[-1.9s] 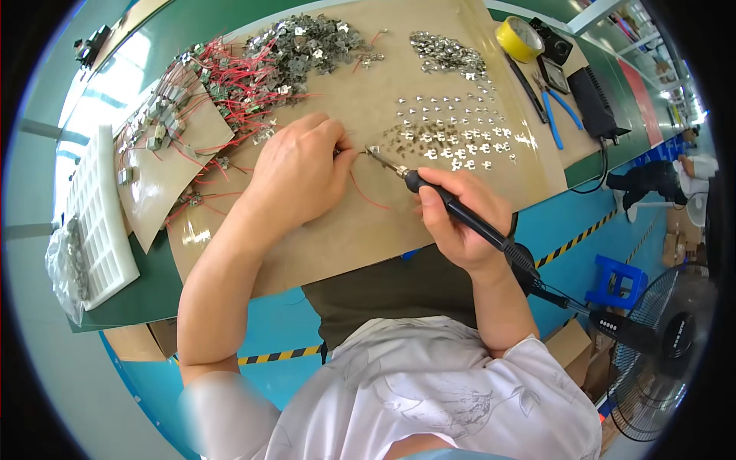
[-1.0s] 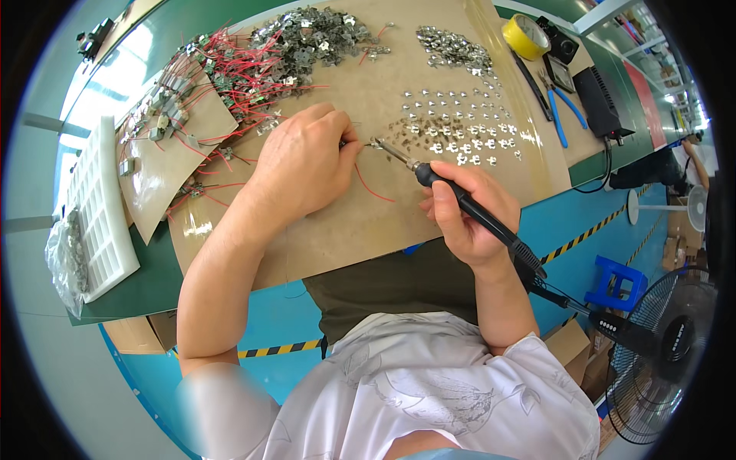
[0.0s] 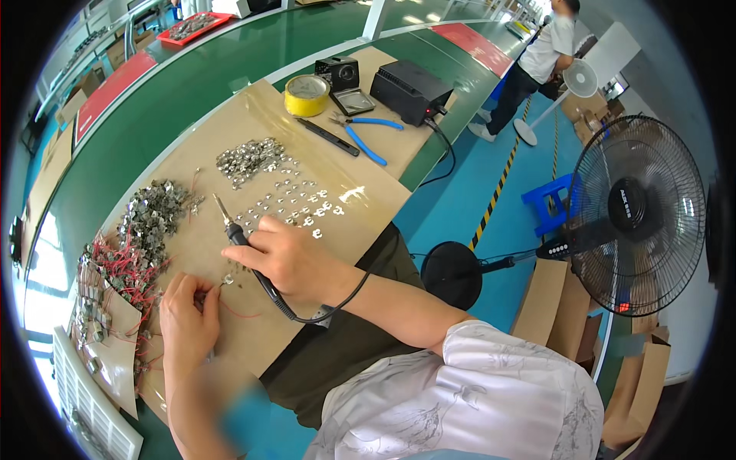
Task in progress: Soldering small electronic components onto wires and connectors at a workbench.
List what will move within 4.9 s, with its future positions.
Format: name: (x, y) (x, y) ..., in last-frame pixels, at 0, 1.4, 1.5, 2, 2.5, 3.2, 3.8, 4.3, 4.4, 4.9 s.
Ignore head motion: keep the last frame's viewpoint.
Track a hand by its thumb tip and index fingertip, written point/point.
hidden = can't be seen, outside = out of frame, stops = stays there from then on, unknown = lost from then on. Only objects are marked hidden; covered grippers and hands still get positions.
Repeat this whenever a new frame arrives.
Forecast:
black soldering iron: (251, 260) (253, 267) (262, 260) (305, 251) (269, 261) (321, 259) (318, 265) (313, 279) stops
small motor with circuit board and red wires: (204, 298) (183, 304) (183, 304) hidden hidden hidden hidden hidden hidden hidden
left hand: (210, 290)/(205, 294) (149, 251)/(143, 253) (161, 239)/(157, 239) (210, 260)/(204, 261) (222, 272)/(215, 272) (226, 278)/(223, 277) (227, 275)/(224, 276) (220, 281)/(213, 285) (220, 280)/(213, 283) (227, 279)/(220, 281)
right hand: (256, 260)/(229, 251) (258, 267)/(228, 262) (265, 264)/(235, 253) (283, 252)/(269, 233) (259, 261)/(236, 254) (299, 261)/(288, 251) (293, 266)/(283, 256) (277, 281)/(272, 267) (277, 280)/(273, 268) (281, 275)/(272, 266)

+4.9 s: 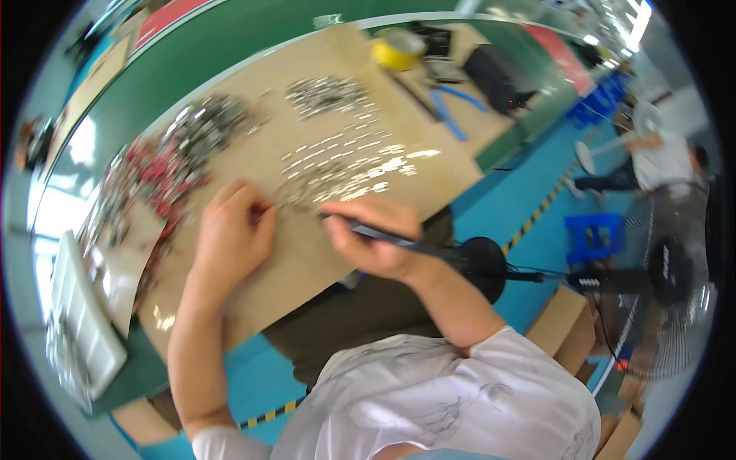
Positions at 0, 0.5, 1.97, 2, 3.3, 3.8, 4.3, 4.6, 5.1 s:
black soldering iron: (374, 232) (378, 216) (384, 217) (382, 217) (373, 216) (380, 202) (261, 119) (274, 90) (288, 87)
left hand: (271, 208)/(264, 209) (272, 202)/(266, 201) (278, 200)/(277, 194) (278, 200)/(277, 195) unknown
right hand: (335, 217)/(330, 205) (354, 209)/(345, 194) (357, 211)/(350, 196) (357, 211)/(350, 196) (348, 212)/(340, 198) (356, 198)/(348, 178) (245, 119)/(229, 105) (261, 99)/(245, 84) (272, 97)/(258, 78)

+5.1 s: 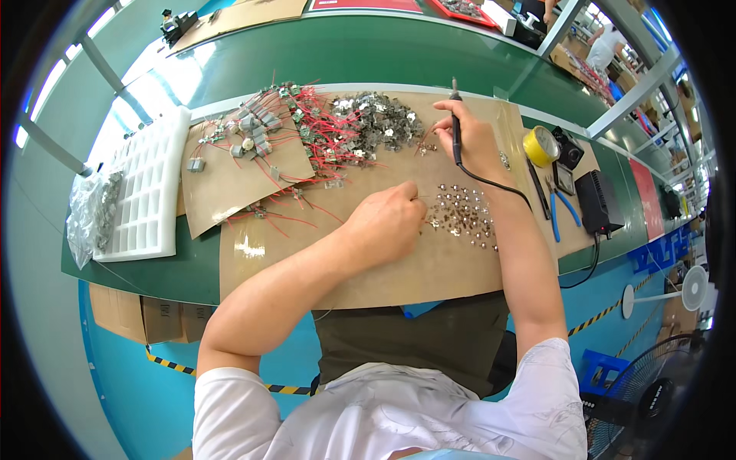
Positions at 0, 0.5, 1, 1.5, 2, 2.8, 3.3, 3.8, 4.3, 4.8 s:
black soldering iron: (457, 130) (447, 176) (447, 177) (458, 179) (454, 178) (437, 194) (422, 197) (400, 182) (434, 195) (430, 195)
small motor with circuit board and red wires: hidden (419, 218) (382, 207) (146, 123) (132, 133) hidden hidden hidden hidden hidden
small motor with circuit board and red wires: (195, 164) (195, 164) (195, 164) (195, 164) (195, 164) (199, 163) (198, 157) (198, 142) (199, 122) (219, 145)
left hand: (421, 224)/(415, 221) (417, 220)/(414, 214) (367, 228)/(346, 226) (143, 109)/(141, 115) (130, 126)/(128, 130) (190, 168)/(185, 151) (196, 164)/(187, 168) (134, 123)/(137, 118) (189, 127)/(187, 122) (212, 139)/(213, 129)
right hand: (440, 130)/(437, 108) (439, 177)/(431, 154) (436, 178)/(428, 157) (443, 174)/(438, 152) (441, 178)/(434, 156) (430, 197)/(419, 179) (422, 206)/(404, 181) (408, 195)/(391, 177) (432, 198)/(415, 180) (426, 196)/(413, 181)

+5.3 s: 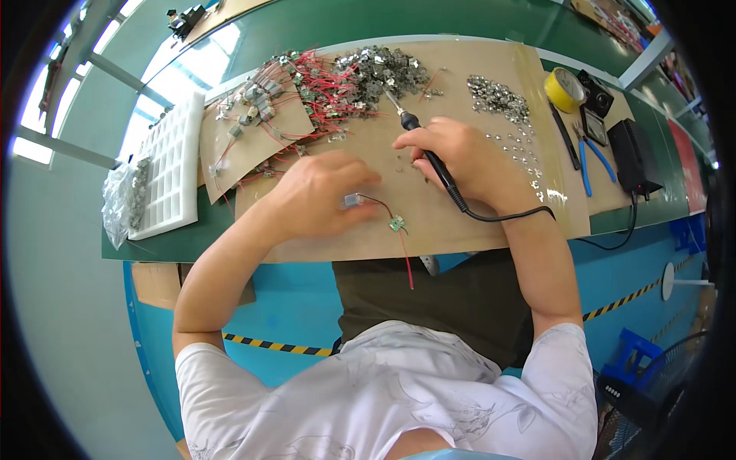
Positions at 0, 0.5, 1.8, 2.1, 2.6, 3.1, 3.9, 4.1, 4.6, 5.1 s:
black soldering iron: (432, 156) (483, 149) (481, 203) (482, 201) (479, 202) (454, 227) (423, 205) (421, 201) (423, 177) (407, 166)
small motor with circuit board and red wires: (382, 213) (390, 216) (390, 216) (390, 216) (390, 216) (390, 216) (389, 192) (378, 184) (367, 164) (369, 161)
left hand: (369, 199)/(375, 181) (376, 100)/(373, 101) (390, 157)/(388, 157) (390, 159)/(387, 158) (392, 160)/(389, 159) (374, 130)/(373, 131) (380, 193)/(391, 182) (385, 172)/(382, 172) (377, 167)/(370, 162) (378, 161)/(369, 158)
right hand: (426, 159)/(406, 146) (458, 140)/(448, 112) (462, 186)/(458, 175) (461, 184)/(456, 174) (458, 186)/(455, 175) (423, 214)/(426, 198) (404, 200)/(409, 175) (406, 195)/(411, 168) (412, 174)/(411, 146) (411, 177)/(405, 145)

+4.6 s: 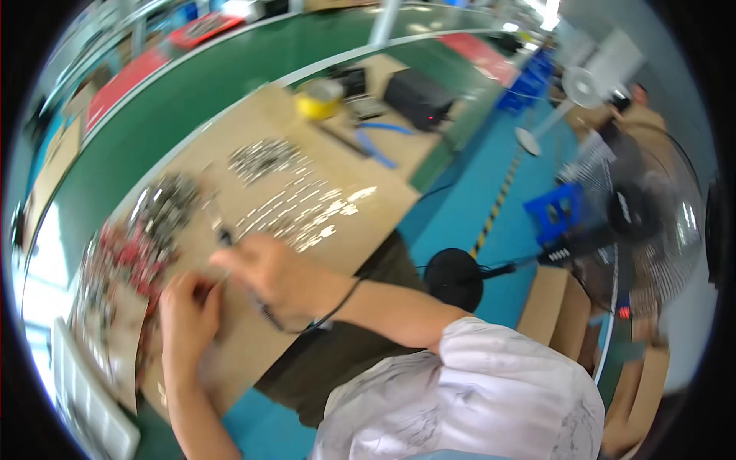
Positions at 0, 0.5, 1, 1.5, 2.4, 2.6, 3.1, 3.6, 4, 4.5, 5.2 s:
black soldering iron: (247, 276) (232, 274) (299, 262) (307, 267) (306, 268) (306, 268) (308, 266) (322, 236) (311, 248) (288, 264) (282, 262)
small motor with circuit board and red wires: (204, 297) (202, 293) (220, 281) (222, 283) (223, 284) (222, 284) (222, 285) (221, 285) (222, 285) (219, 287) (196, 287)
square metal contact plate: (234, 270) (234, 270) (234, 270) (234, 270) (234, 270) (234, 270) (234, 270) (235, 270) (236, 269) (237, 269) (209, 256)
small pronged metal contact: hidden hidden hidden hidden hidden hidden hidden hidden (282, 243) (256, 263) (252, 262)
left hand: (214, 290)/(206, 290) (210, 285)/(203, 288) (226, 278)/(220, 279) stops
right hand: (238, 280)/(220, 260) (242, 279)/(216, 259) (283, 270)/(267, 237) (288, 269)/(274, 256) (284, 270)/(270, 258) unknown

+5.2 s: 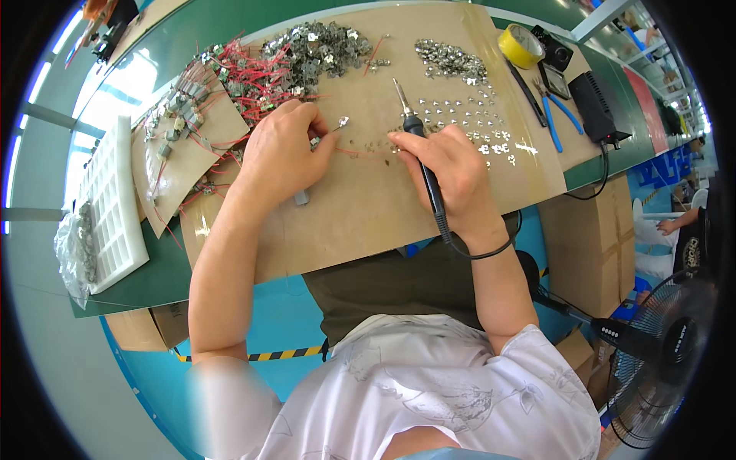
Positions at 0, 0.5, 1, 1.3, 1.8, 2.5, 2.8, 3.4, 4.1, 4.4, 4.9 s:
black soldering iron: (425, 168) (493, 180) (480, 192) (477, 195) (474, 196) (473, 197) (475, 197) (479, 198) (476, 194) stops
small motor with circuit board and red wires: (315, 144) (306, 197) hidden hidden hidden hidden hidden (373, 147) (377, 150) stops
left hand: (325, 134)/(314, 132) (352, 104)/(343, 105) (370, 145)/(362, 143) (376, 152)/(366, 149) (374, 154)/(365, 150) (375, 154)/(367, 151) (376, 155)/(367, 150) (361, 145)/(371, 132) (375, 152)/(371, 149) stops
right hand: (413, 154)/(401, 138) (467, 173)/(471, 140) (460, 179)/(456, 162) (455, 178)/(450, 165) stops

